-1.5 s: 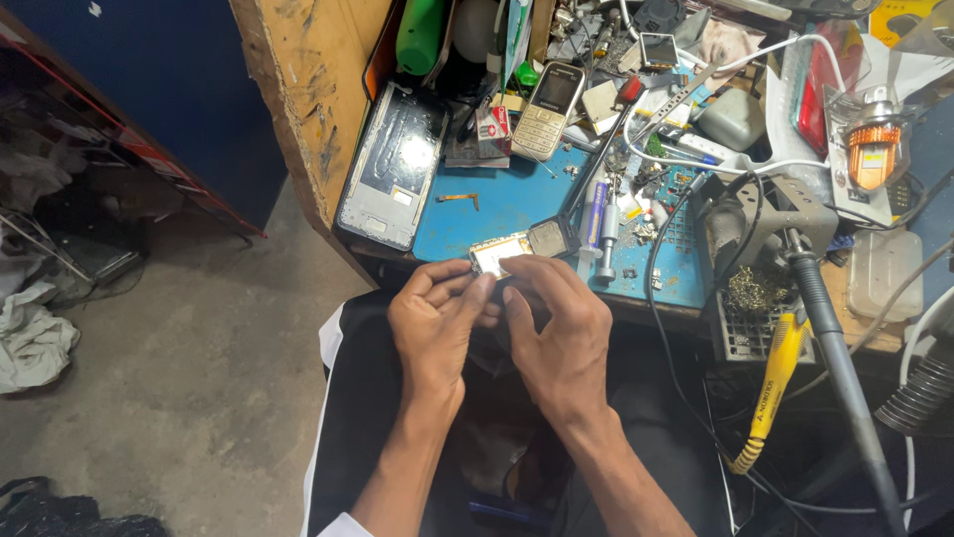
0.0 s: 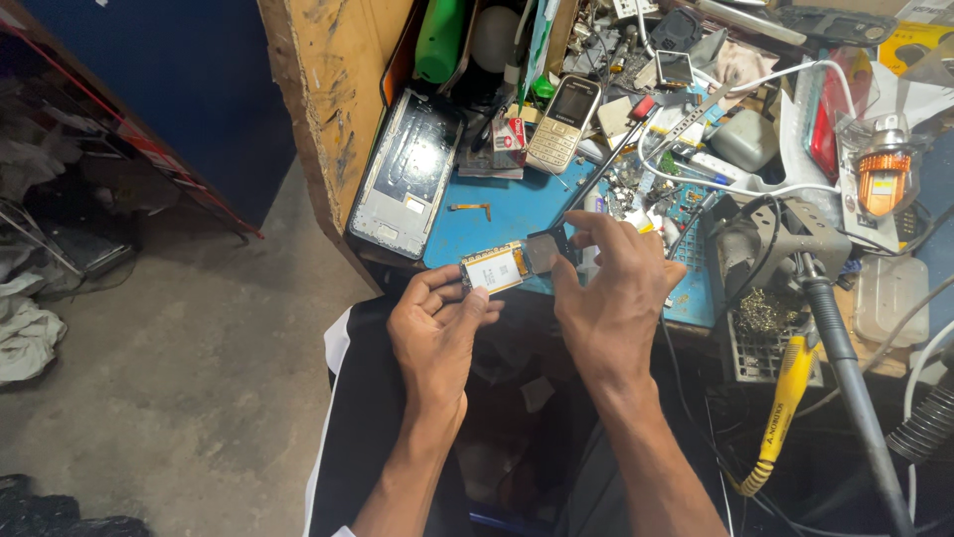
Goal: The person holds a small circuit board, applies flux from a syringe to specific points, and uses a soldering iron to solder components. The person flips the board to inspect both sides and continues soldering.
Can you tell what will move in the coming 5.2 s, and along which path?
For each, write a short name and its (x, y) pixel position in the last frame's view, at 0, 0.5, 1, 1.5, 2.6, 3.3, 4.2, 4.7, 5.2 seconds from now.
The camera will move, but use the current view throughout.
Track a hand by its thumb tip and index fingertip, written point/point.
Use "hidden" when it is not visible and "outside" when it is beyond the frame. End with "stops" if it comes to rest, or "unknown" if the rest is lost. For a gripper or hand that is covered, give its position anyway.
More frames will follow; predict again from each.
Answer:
small circuit board assembly: (510, 264) (503, 268) (505, 269) (495, 272) (513, 296) (506, 291) (500, 286) (488, 281) (467, 279)
left hand: (482, 289)/(466, 270) (483, 287)/(466, 272) (482, 286)/(471, 278) (493, 287)/(475, 262) (500, 309)/(488, 245) (492, 288)/(482, 244) (484, 288)/(477, 245) (474, 285)/(459, 241) (460, 281)/(437, 243)
right hand: (553, 266)/(566, 219) (539, 270)/(552, 231) (554, 269)/(572, 222) (510, 303)/(525, 274) (531, 321)/(541, 300) (530, 311)/(543, 280) (545, 298)/(535, 273) (546, 290)/(546, 266) (491, 215)/(478, 193)

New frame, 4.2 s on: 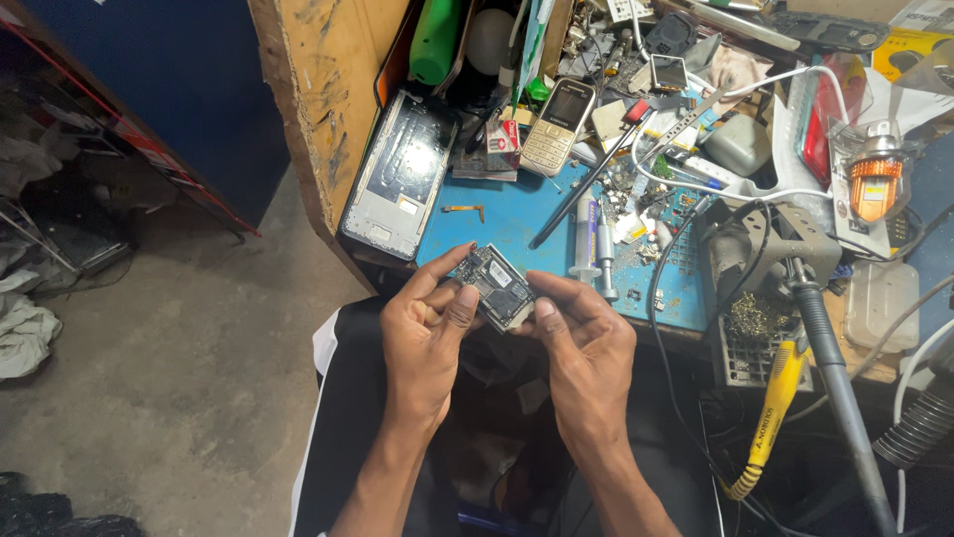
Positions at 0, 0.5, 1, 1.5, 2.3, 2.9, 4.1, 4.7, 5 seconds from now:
small circuit board assembly: (493, 288) (482, 283) (460, 281) (456, 280) (455, 275) (484, 258) (512, 260) stops
orange flex cable: (465, 207) (465, 207) (465, 207) (460, 212) (530, 229) (598, 246) (566, 295) (548, 293) (545, 289)
left hand: (478, 289)/(472, 246) (468, 286)/(454, 242) (454, 282)/(432, 244) (454, 283)/(430, 244) (455, 279)/(429, 239) (489, 278)/(450, 231) (557, 293)/(553, 274) (534, 292)/(531, 283) (531, 291)/(518, 260)
right hand: (538, 300)/(529, 275) (540, 292)/(540, 268) (486, 217)/(473, 195) (483, 218)/(475, 198) (494, 226)/(491, 203) (600, 268)/(598, 243) (567, 302)/(560, 290) (564, 295)/(556, 283) (555, 295)/(554, 280)

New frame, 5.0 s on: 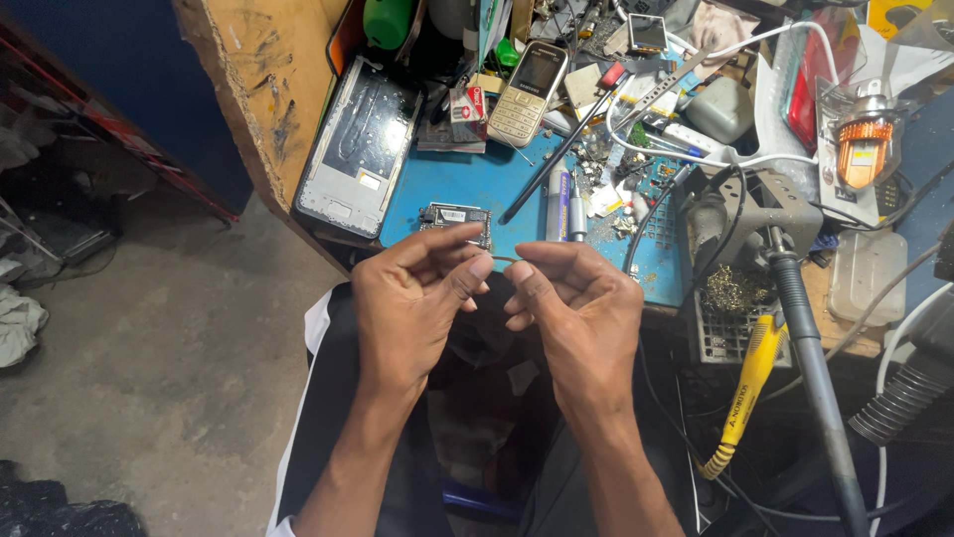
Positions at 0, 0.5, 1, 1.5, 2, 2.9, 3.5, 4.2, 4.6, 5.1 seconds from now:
small circuit board assembly: (455, 222) (455, 222) (470, 221) (471, 215) stops
orange flex cable: (502, 258) (476, 214) (478, 212) stops
gray soldering iron: (808, 357) (808, 357) (808, 357) (808, 357) (808, 357) (808, 357) (808, 357) (850, 436) (776, 393) (699, 306)
left hand: (491, 260)/(479, 229) (460, 203)/(449, 190) (464, 203)/(455, 190) (463, 203)/(451, 189) (462, 205)/(454, 186) (467, 207)/(467, 182) (464, 208)/(466, 184) (463, 209)/(467, 192) (465, 202)/(467, 179) (468, 199)/(459, 181)
right hand: (518, 265)/(519, 249) (535, 257)/(530, 238) (525, 259)/(520, 245) (493, 271)/(498, 240) (479, 277)/(484, 220) (544, 331)/(546, 298) (739, 388)/(825, 345) (821, 396)/(865, 358) (701, 330)/(735, 319) (599, 237)/(608, 215)

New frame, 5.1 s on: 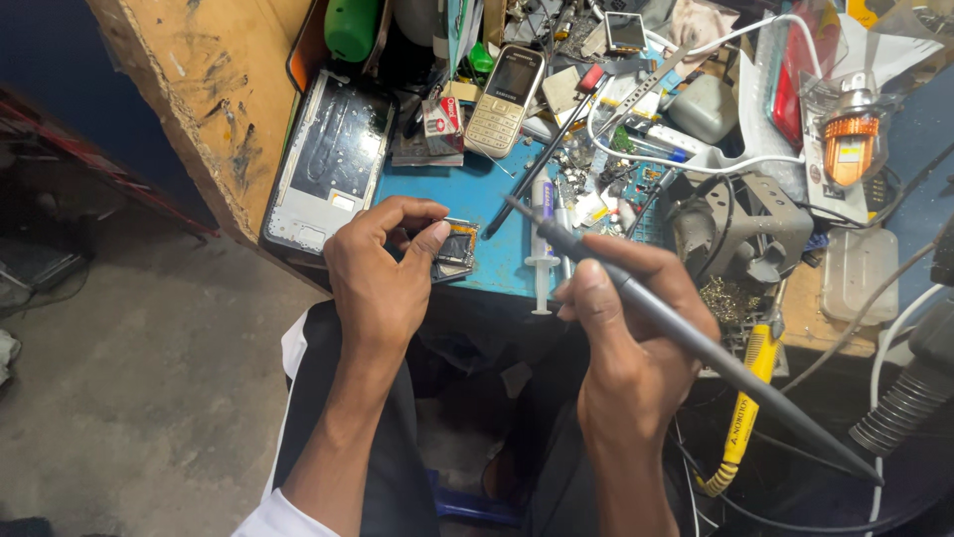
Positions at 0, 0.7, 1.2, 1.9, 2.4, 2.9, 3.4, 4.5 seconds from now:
gray soldering iron: (689, 336) (653, 339) stops
right hand: (583, 266)/(592, 241) (556, 289)/(559, 270) (540, 289)/(542, 265) stops

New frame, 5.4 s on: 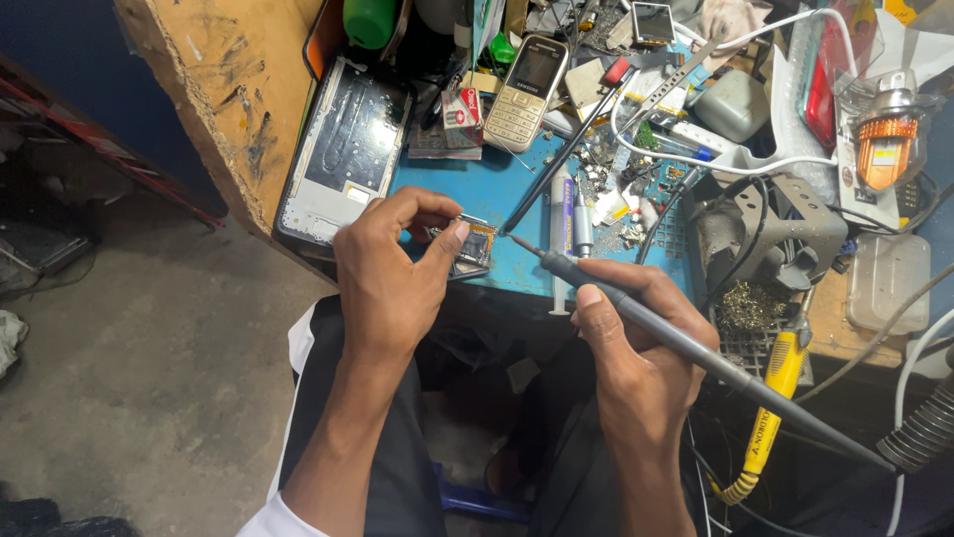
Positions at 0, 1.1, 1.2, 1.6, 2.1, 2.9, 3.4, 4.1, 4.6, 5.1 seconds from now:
gray soldering iron: (693, 351) (683, 353) (684, 353) (681, 351) (674, 350) stops
left hand: (463, 228)/(451, 207) (470, 221)/(451, 170) (469, 223)/(450, 168) (467, 222)/(444, 167) (467, 222)/(441, 167) stops
right hand: (584, 291)/(587, 268) (574, 295)/(574, 271) (571, 296)/(573, 271) (573, 293)/(574, 270) (566, 293)/(567, 271) (561, 295)/(563, 271) (560, 299)/(563, 272) (561, 298)/(563, 272) (560, 292)/(562, 266) (561, 300)/(563, 274)

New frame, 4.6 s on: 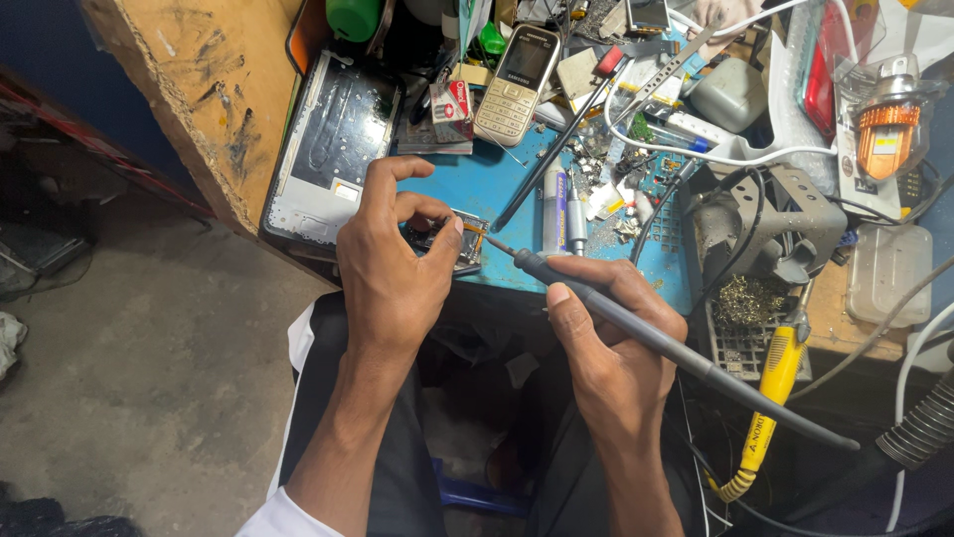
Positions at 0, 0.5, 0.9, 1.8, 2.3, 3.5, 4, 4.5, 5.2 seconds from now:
gray soldering iron: (665, 345) (667, 346) (670, 348) (664, 344) (666, 346) (667, 348) (664, 347) (703, 373) (950, 409)
right hand: (553, 290)/(555, 263) (555, 298)/(556, 272) (555, 302)/(555, 275) (553, 291)/(555, 267) (555, 297)/(558, 271) (554, 299)/(557, 271) (555, 297)/(557, 270) (586, 310)/(586, 288) (901, 383)/(919, 356)

